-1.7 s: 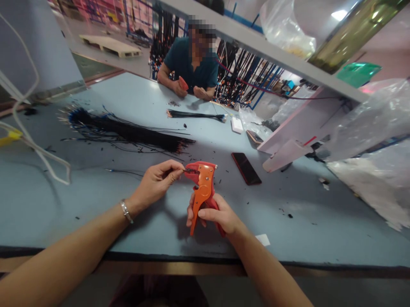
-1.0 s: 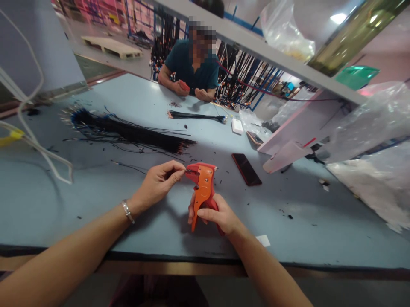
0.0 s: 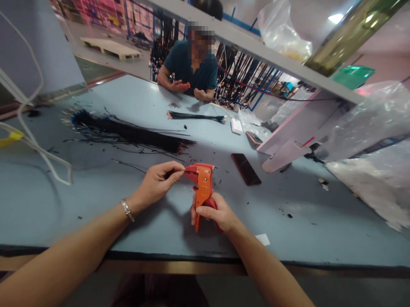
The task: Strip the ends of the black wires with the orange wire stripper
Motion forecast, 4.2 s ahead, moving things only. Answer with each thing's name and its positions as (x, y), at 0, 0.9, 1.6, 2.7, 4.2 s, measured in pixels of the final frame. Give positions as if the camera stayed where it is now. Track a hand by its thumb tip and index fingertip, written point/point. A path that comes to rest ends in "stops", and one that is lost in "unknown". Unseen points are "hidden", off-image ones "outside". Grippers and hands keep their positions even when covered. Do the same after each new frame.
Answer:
right hand: (195, 209)/(195, 208) (197, 209)/(196, 207) (195, 208)/(198, 211) (191, 206)/(194, 211) (190, 200)/(193, 206)

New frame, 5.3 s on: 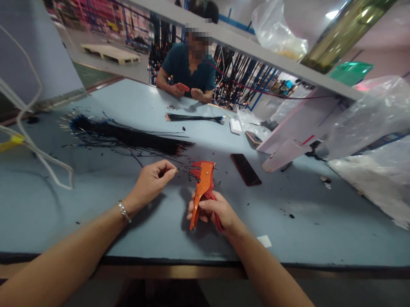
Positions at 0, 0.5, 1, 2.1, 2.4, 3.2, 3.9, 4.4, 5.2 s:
orange wire stripper: (204, 185) (205, 186) (204, 188) (211, 182) (206, 185) (188, 207) (188, 207) (185, 208) (235, 173)
single black wire: (142, 166) (143, 168) (144, 168) (145, 168) (140, 168) (156, 175) (150, 169) (144, 168) (136, 164)
left hand: (177, 169)/(174, 176) (180, 172)/(180, 174) (180, 172)/(180, 175) (178, 175)/(180, 178) (171, 169)/(174, 171) (188, 189)/(190, 191) (180, 176)/(181, 180) (176, 172)/(177, 176) (169, 164)/(169, 168)
right hand: (198, 205)/(194, 197) (203, 206)/(195, 202) (199, 206)/(197, 207) (203, 196)/(202, 190) (205, 198)/(207, 184) (203, 190)/(199, 188) (217, 180)/(213, 186) (195, 206)/(192, 197) (236, 183)/(225, 170)

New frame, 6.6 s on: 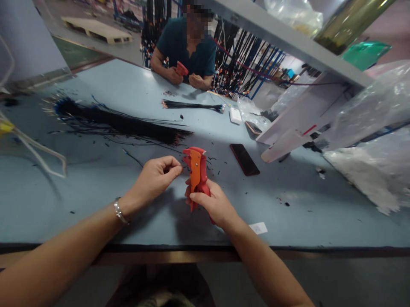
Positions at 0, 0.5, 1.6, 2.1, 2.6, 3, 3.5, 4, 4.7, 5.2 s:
orange wire stripper: (197, 175) (194, 174) (193, 173) (196, 172) (222, 167) (215, 173) (216, 170) (202, 178) stops
single black wire: (142, 166) (145, 169) (147, 169) (150, 170) (143, 162) (139, 159) (138, 157) (142, 159) (152, 156) (152, 155)
left hand: (184, 168)/(179, 176) (187, 173)/(180, 183) (188, 171)/(185, 180) (187, 170)/(182, 178) (178, 163)/(177, 167) (172, 158)/(175, 158) (171, 158)/(175, 157) (179, 162)/(177, 166) (181, 163)/(181, 166) (182, 163)/(182, 165)
right hand: (190, 195)/(187, 185) (189, 194)/(188, 192) (187, 186)/(191, 192) (185, 182)/(193, 190) (215, 176)/(210, 173) (210, 182)/(202, 181) (212, 176)/(203, 172) (199, 195)/(191, 187) (204, 198)/(192, 190) (203, 199)/(193, 191)

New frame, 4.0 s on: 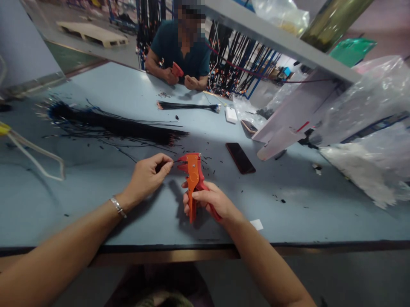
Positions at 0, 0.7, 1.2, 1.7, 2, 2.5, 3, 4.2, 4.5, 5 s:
single black wire: (136, 161) (145, 158) (145, 157) (146, 157) (146, 158) (146, 158) (145, 158) stops
right hand: (192, 194)/(185, 187) (197, 197)/(186, 190) (196, 199)/(186, 191) (194, 199)/(186, 191) (191, 200)/(185, 193) (191, 200)/(187, 194) (191, 200)/(188, 195) (188, 198)/(191, 200) (187, 198)/(192, 202) (186, 198)/(191, 207)

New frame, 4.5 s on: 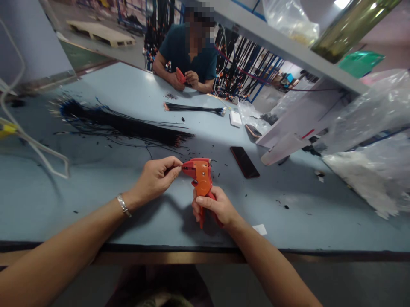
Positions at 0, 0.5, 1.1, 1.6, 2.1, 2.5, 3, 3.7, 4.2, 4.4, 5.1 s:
orange wire stripper: (203, 183) (202, 185) (203, 182) (212, 172) (203, 178) (203, 177) (203, 178) (201, 180) (199, 181) stops
left hand: (182, 168)/(182, 172) (181, 169)/(181, 173) (182, 167)/(180, 172) (177, 161)/(176, 165) (178, 162)/(174, 168) (179, 165)/(174, 172) (179, 164)/(178, 169) (180, 167)/(175, 175) (179, 167)/(173, 176) (177, 165)/(172, 174) (178, 168)/(176, 176)
right hand: (195, 199)/(199, 204) (194, 199)/(198, 208) (194, 196)/(198, 202) (210, 185)/(203, 183) (199, 195)/(194, 189) (197, 197)/(192, 189) (195, 197)/(193, 189) (193, 199)/(192, 190) (190, 202)/(189, 193) stops

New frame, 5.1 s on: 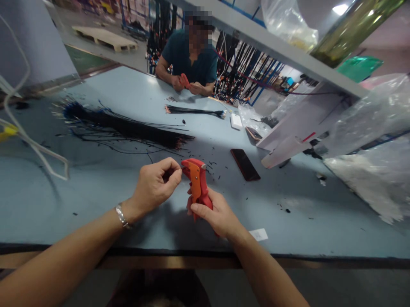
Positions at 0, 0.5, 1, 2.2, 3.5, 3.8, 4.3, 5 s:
orange wire stripper: (198, 183) (201, 181) (203, 180) (203, 178) (202, 180) (203, 180) (202, 180) (218, 172)
single black wire: (152, 162) (150, 167) (151, 167) (155, 166) (159, 170) (160, 170) (159, 169) (151, 162)
left hand: (179, 170)/(176, 178) (185, 173)/(181, 180) (187, 173)/(184, 179) (189, 176)/(190, 179) (190, 181)/(192, 187) (190, 182)/(192, 187) (189, 181)/(191, 185) (180, 171)/(181, 174)
right hand: (190, 205)/(189, 196) (193, 202)/(191, 192) (196, 200)/(193, 190) (196, 199)/(193, 188) (192, 195)/(195, 194) (192, 193)/(195, 196) (188, 190)/(195, 199) (212, 180)/(208, 178)

